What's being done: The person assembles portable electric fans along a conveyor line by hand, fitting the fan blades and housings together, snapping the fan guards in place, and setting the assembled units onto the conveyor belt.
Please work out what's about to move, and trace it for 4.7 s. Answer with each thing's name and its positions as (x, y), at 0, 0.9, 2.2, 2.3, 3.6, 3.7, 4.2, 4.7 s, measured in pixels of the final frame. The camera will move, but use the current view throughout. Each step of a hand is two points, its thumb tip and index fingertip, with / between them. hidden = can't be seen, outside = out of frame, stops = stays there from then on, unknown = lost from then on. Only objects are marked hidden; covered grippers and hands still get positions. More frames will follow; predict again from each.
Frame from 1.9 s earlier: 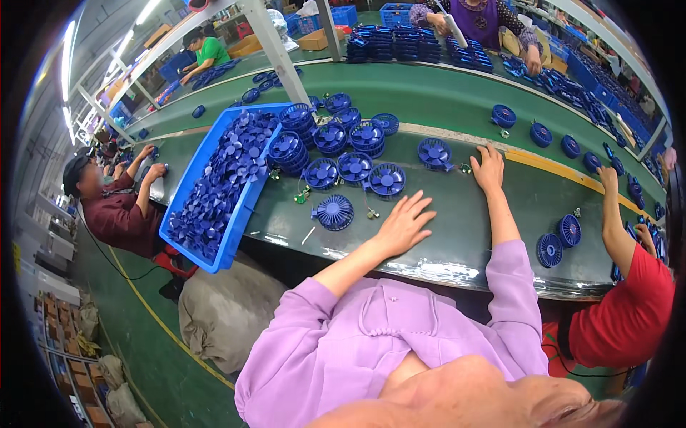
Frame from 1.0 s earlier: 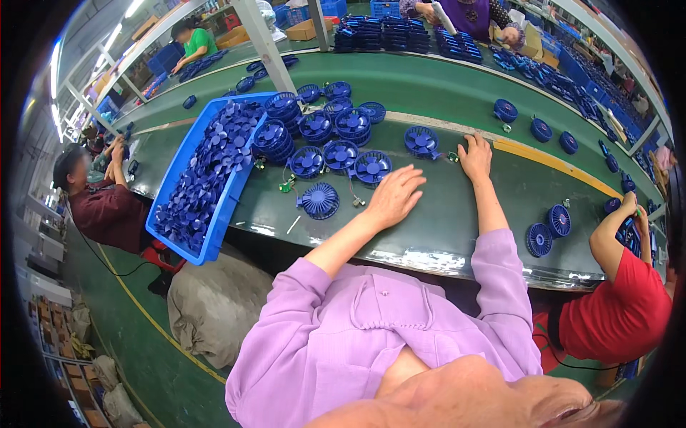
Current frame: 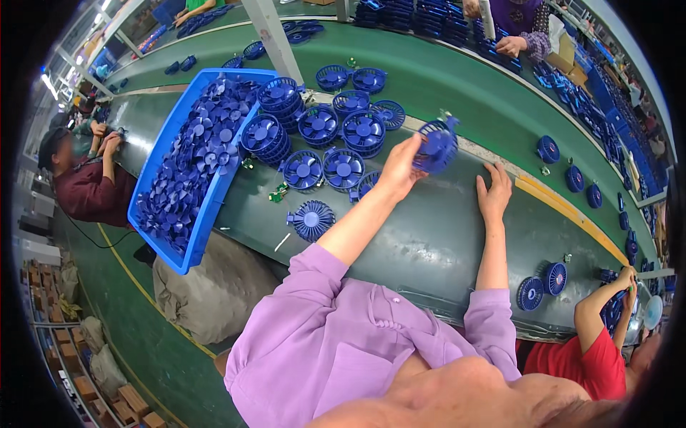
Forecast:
blue fan housing with blades: (435, 147) (381, 116) (391, 134) (391, 139) (580, 174) stops
blue round fan guard: (387, 114) (417, 130) (398, 130) (398, 137) (581, 174) stops
blue fan housing with blades: (332, 77) (332, 77) (332, 77) (332, 77) (393, 95) (394, 95) (410, 88) (371, 108)
blue fan housing with blades: (362, 129) hidden hidden hidden (393, 160) (391, 160) (467, 178) (479, 186)
blue fan housing with blades: hidden hidden hidden hidden hidden hidden (400, 162) (415, 159)
left hand: (414, 135)/(427, 142) (351, 104)/(378, 95) (378, 121)/(403, 122) (380, 124)/(401, 123) (423, 103)/(418, 97) (424, 102)/(420, 96) (389, 74)/(396, 79) (343, 102)/(366, 102)
right hand: (478, 178)/(487, 164) (410, 144)/(420, 136) (387, 165)/(398, 118) (384, 172)/(397, 116) (397, 160)/(402, 149) (406, 156)/(407, 153) (478, 162)/(478, 160) (431, 184)/(435, 177)

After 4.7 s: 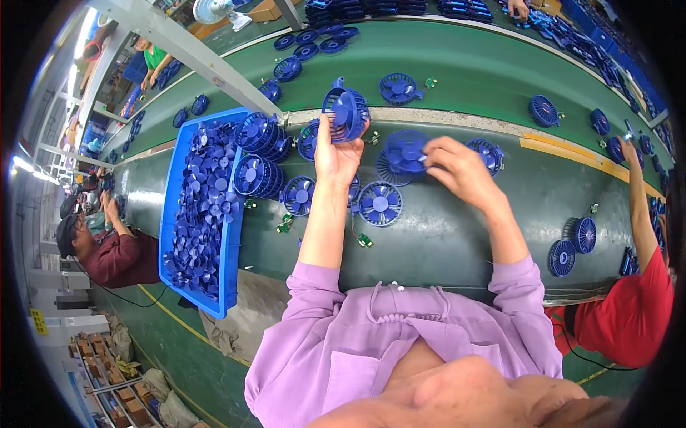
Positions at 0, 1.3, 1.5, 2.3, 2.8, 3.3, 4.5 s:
blue fan housing with blades: (345, 114) (407, 151) (414, 148) (513, 93) (538, 86) stops
blue round fan guard: (393, 170) (416, 151) (419, 149) (514, 92) (539, 85) stops
blue fan housing with blades: (399, 89) (399, 89) (399, 89) (399, 89) (469, 103) (367, 107) (319, 223)
blue fan housing with blades: (407, 151) (483, 211) stops
left hand: (318, 115)/(341, 108) (379, 132)/(406, 128) (378, 138)/(392, 127) (456, 109)/(454, 77) (468, 99)/(468, 85) (355, 93)/(349, 88) (290, 218)/(290, 208)
right hand: (430, 172)/(432, 165) (405, 163)/(411, 123) (402, 167)/(412, 120) (491, 90)/(510, 80) (519, 117)/(523, 105) (510, 112)/(510, 101) (412, 97)/(404, 73)

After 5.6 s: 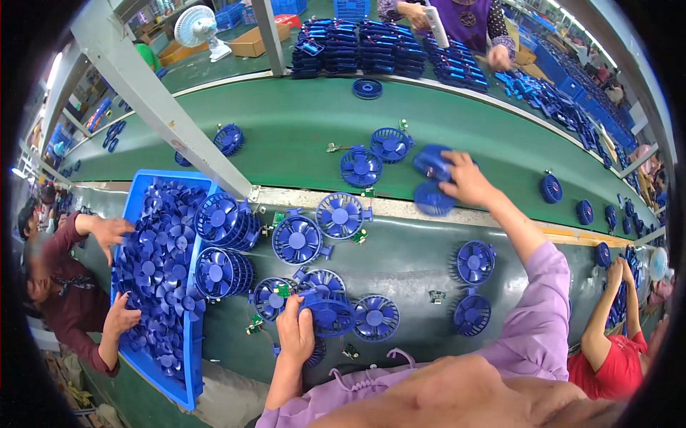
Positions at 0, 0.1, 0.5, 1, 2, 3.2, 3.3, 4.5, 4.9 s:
blue fan housing with blades: (327, 315) (327, 313) (327, 312) (328, 314) (274, 305) (360, 246) (359, 241) (390, 281) (408, 279)
blue fan housing with blades: (390, 144) (390, 144) (390, 144) (390, 144) (395, 192) (386, 243) (386, 243) hidden hidden
blue round fan guard: (367, 89) (367, 89) (367, 89) (400, 111) (383, 163) (479, 207) (483, 209) (500, 286) (453, 313)
blue round fan guard: (432, 162) (435, 181) (462, 208) stops
blue round fan guard: (434, 198) (435, 229) (403, 245) stops
left hand: (305, 308)/(302, 297) (304, 307)/(302, 296) (305, 310)/(300, 300) (306, 312)/(304, 298) (253, 293)/(247, 282) (363, 242)/(357, 224) (366, 235)/(360, 218) (358, 234)/(355, 225) (368, 237)/(374, 230)
right hand: (442, 186)/(442, 170) (445, 213)/(446, 199) (401, 130)/(401, 122) (408, 124)/(414, 121) (389, 167)/(392, 160) (473, 193)/(475, 182) (476, 196)/(476, 186) (481, 255)/(481, 220) (421, 262)/(430, 233)

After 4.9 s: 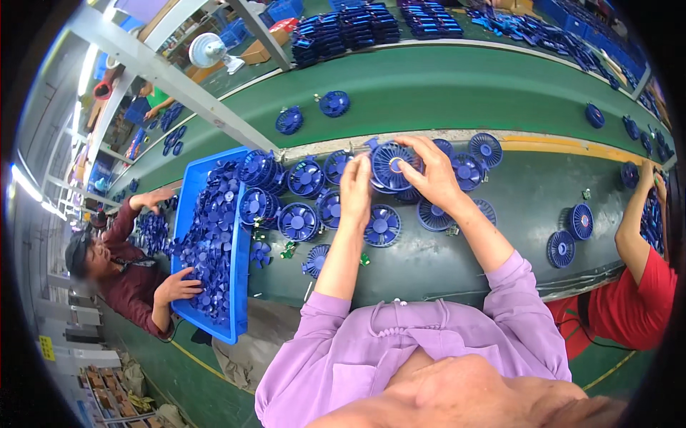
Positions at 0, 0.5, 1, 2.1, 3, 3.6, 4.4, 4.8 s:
blue fan housing with blades: (384, 171) (380, 173) (393, 137) (540, 107) stops
blue fan housing with blades: (334, 104) (334, 104) (334, 104) (411, 114) (468, 151) (480, 101) (565, 117) (565, 117)
blue fan housing with blades: (289, 120) (289, 120) (289, 120) (289, 120) (289, 120) (289, 120) (379, 101) (435, 127)
blue round fan guard: (394, 165) (389, 170) (399, 135) (541, 106) stops
blue round fan guard: (485, 150) (485, 150) (485, 150) (468, 124) (439, 151) (475, 100) (566, 116) (566, 116)
blue round fan guard: (438, 154) (438, 154) (438, 154) (438, 154) (438, 154) (438, 154) (444, 140) (438, 131)
left hand: (362, 159)/(369, 156) (368, 157)/(384, 149) (397, 138)/(394, 126) (392, 101)/(390, 102) (391, 130)/(409, 125) (395, 117)/(394, 112) (381, 93)/(379, 96) (432, 155)/(415, 102)
right hand: (401, 164)/(399, 139) (392, 196)/(394, 142) (407, 146)/(405, 124) (475, 128)/(480, 119) (413, 180)/(414, 136) (457, 109)/(465, 85) (453, 143)/(452, 132) (450, 130)/(445, 122)

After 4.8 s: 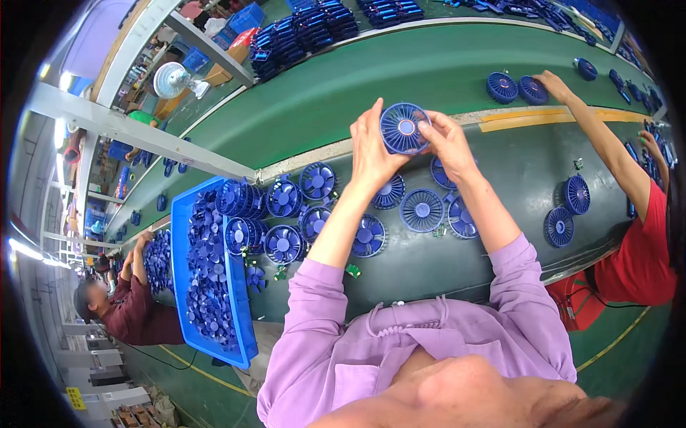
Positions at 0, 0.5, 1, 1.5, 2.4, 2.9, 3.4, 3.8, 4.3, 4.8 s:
blue fan housing with blades: (388, 190) (388, 190) (388, 190) (388, 190) (388, 190) (388, 190) (336, 175) (333, 186) (350, 194) (342, 172)
blue fan housing with blades: (397, 131) (393, 149) (386, 161) (381, 164) (386, 151) (461, 99) (457, 109) stops
blue round fan guard: (406, 127) (404, 145) (390, 161) (388, 171) (392, 151) (461, 97) (456, 107) stops
blue round fan guard: (373, 170) (373, 170) (373, 170) (373, 170) (373, 170) (373, 170) (373, 170) (384, 146) (361, 188) (351, 166)
left hand: (406, 152)/(377, 101) (362, 131)/(385, 123) (362, 139)/(384, 133) (357, 159)/(360, 139) (390, 154)/(366, 128) (406, 206)/(383, 164) (315, 180)/(329, 158) (306, 180)/(328, 161) (330, 177)/(353, 163) (354, 166)/(348, 151)
right hand: (419, 123)/(414, 115) (411, 135)/(406, 126) (395, 173)/(388, 133) (397, 189)/(382, 133) (401, 147)/(381, 135) (457, 99)/(470, 77) (389, 185)/(376, 153) (387, 145)/(383, 143) (363, 205)/(366, 150) (363, 170)/(365, 140)

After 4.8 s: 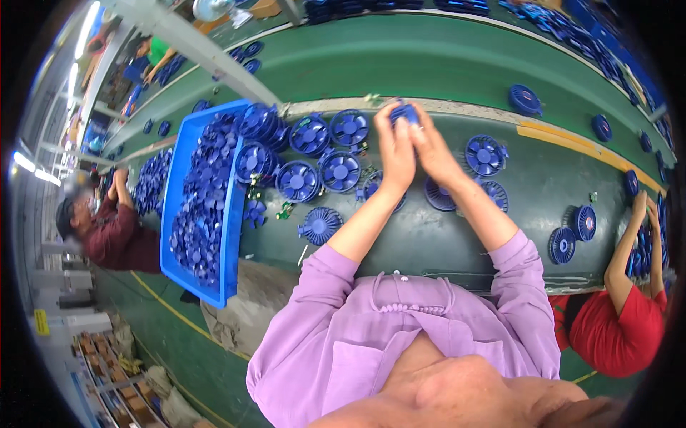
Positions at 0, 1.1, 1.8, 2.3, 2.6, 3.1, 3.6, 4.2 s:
blue fan housing with blades: (485, 155) (485, 155) (483, 158) (475, 142) (454, 148) (446, 136) (473, 106) (499, 97)
blue fan housing with blades: (402, 116) (551, 88) stops
blue round fan guard: (408, 114) (552, 87) stops
blue round fan guard: (441, 195) (465, 161) (510, 144) (481, 141) (461, 149) (453, 135) (473, 104) (500, 94)
left hand: (400, 120)/(396, 105) (430, 146)/(428, 127) (474, 141)/(471, 132) (455, 123)/(465, 128) (442, 120)/(464, 126) (445, 141)/(439, 120) (457, 150)/(450, 123) (450, 152)/(453, 139)
right hand: (408, 127)/(412, 102) (459, 160)/(453, 135) (515, 133)/(513, 118) (478, 140)/(484, 116) (454, 161)/(465, 118) (462, 152)/(453, 117) (476, 94)/(494, 77) (482, 133)/(490, 120)

